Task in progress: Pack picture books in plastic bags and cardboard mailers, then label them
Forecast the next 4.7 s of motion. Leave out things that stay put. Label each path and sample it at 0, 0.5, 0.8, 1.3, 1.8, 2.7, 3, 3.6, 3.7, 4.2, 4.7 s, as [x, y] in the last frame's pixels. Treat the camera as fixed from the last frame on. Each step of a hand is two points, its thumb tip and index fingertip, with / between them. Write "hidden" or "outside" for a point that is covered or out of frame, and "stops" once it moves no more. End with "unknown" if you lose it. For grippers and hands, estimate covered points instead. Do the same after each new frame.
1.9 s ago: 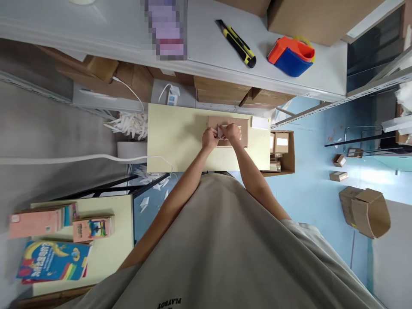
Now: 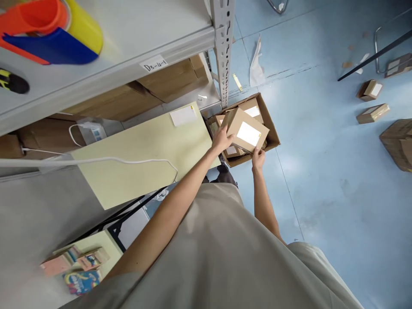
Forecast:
brown cardboard mailer with white label: [246, 131] [251, 114] stops
small pink picture book: [55, 265] [55, 265] [55, 265] [55, 265] [55, 265] [55, 265] [57, 267] [54, 263] [59, 262] [113, 243] [123, 221]
left hand: [234, 135]/[230, 124] [230, 137]/[234, 132] [200, 159]/[202, 160] [123, 231]/[126, 229] [88, 304]/[89, 300] [66, 273]/[71, 271] unknown
right hand: [257, 144]/[254, 144] [244, 135]/[242, 142] [221, 139]/[224, 148] [125, 215]/[143, 207] [88, 286]/[105, 268] [46, 277]/[55, 263] [56, 269]/[64, 263] [44, 269]/[49, 263] [46, 271]/[49, 263] [83, 264]/[83, 255] [115, 232]/[121, 207]

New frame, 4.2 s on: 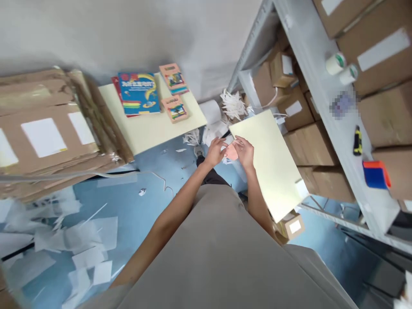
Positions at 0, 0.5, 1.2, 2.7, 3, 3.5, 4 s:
small pink picture book: [231, 152] [265, 170] [292, 156] [302, 149] [302, 148] [303, 148] [306, 150]
left hand: [226, 149]/[228, 148] [262, 166]/[259, 166] [301, 156]/[292, 156] [303, 146]/[294, 143] [306, 143]/[296, 144] [305, 143]/[297, 138] [310, 145]/[301, 145]
right hand: [234, 141]/[234, 136] [274, 175]/[275, 169] [291, 157]/[289, 155] [313, 155]/[305, 153] [313, 157]/[305, 154] [313, 156]/[307, 159] [314, 156]/[308, 157]

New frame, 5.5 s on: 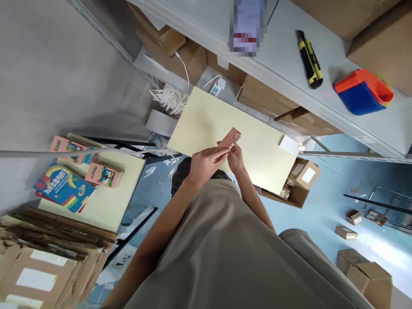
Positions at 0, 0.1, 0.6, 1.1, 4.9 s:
small pink picture book: [229, 142] [221, 138] [202, 112] [200, 108] [200, 108]
translucent white wrapping sheet: hidden hidden hidden [172, 125] [156, 116]
left hand: [224, 153]/[231, 150] [215, 146]/[220, 143] [190, 116]/[192, 109] [165, 137]/[168, 136] unknown
right hand: [222, 144]/[222, 143] [216, 142]/[219, 141] [208, 117]/[212, 120] [169, 110]/[174, 116] [145, 94]/[145, 84]

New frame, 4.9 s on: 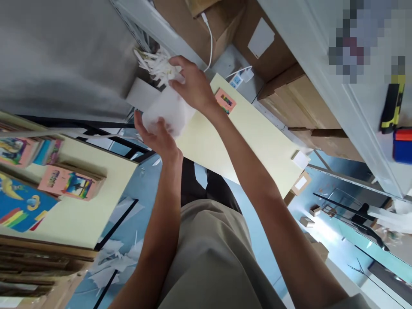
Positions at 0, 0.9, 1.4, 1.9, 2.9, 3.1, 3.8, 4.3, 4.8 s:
small pink picture book: [225, 101] [225, 101] [225, 101] [225, 101] [225, 101] [225, 101] [227, 99] [275, 149] [267, 165]
translucent white wrapping sheet: [167, 112] [208, 121] [227, 145] [227, 147] [233, 157] stops
right hand: [161, 80]/[160, 61] [272, 172]/[274, 163] [294, 173]/[291, 175] [286, 169]/[286, 165] [218, 128]/[217, 141] [217, 125]/[216, 138] [220, 123]/[214, 136] [255, 149]/[246, 151] [264, 174]/[264, 178]

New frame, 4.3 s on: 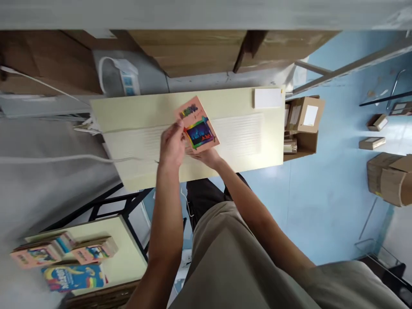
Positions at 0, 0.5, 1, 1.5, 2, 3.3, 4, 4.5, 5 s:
small pink picture book: [198, 125] [233, 135] [233, 136] [233, 131] [232, 134] [215, 135] [214, 135] [215, 139] [215, 139]
translucent white wrapping sheet: [222, 139] [222, 139] [222, 139] [174, 140] [172, 137] [165, 138] [168, 144] [158, 150] [158, 150]
left hand: [183, 119]/[190, 124] [228, 132]/[224, 132] [227, 132]/[223, 131] [226, 137]/[223, 137] unknown
right hand: [196, 134]/[189, 145] [239, 147]/[242, 151] [259, 144]/[258, 148] [232, 149]/[230, 152] [238, 127]/[240, 129] [212, 128]/[212, 115] [223, 149]/[217, 144] [200, 51]/[185, 32] outside

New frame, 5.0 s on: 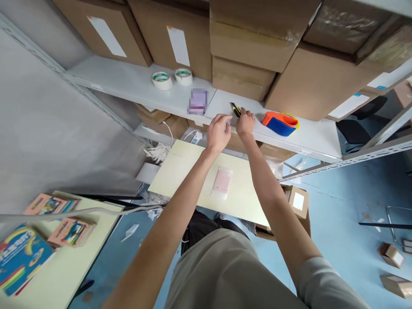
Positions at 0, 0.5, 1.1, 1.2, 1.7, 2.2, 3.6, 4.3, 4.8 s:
translucent white wrapping sheet: [190, 171] [190, 171] [190, 171] [190, 171] [190, 171] [190, 171] [190, 171] [190, 171] [225, 182]
yellow and black utility knife: [238, 111] [234, 163] [221, 179] [220, 177] [218, 177] [217, 181] [239, 160] [236, 109] [241, 110]
left hand: [225, 125]/[232, 119] [209, 188]/[212, 178] [213, 183]/[216, 171] [212, 180]/[217, 169] [213, 179]/[217, 169] [213, 178]/[217, 169] [224, 171]/[226, 158] [227, 152]/[223, 132] [221, 192]/[220, 180]
right hand: [239, 118]/[239, 111] [234, 170]/[237, 159] [217, 182]/[222, 178] [216, 178]/[222, 174] [215, 178]/[220, 173] [214, 182]/[219, 175] [235, 165]/[240, 152] [236, 117]/[237, 116] [227, 185]/[229, 185]

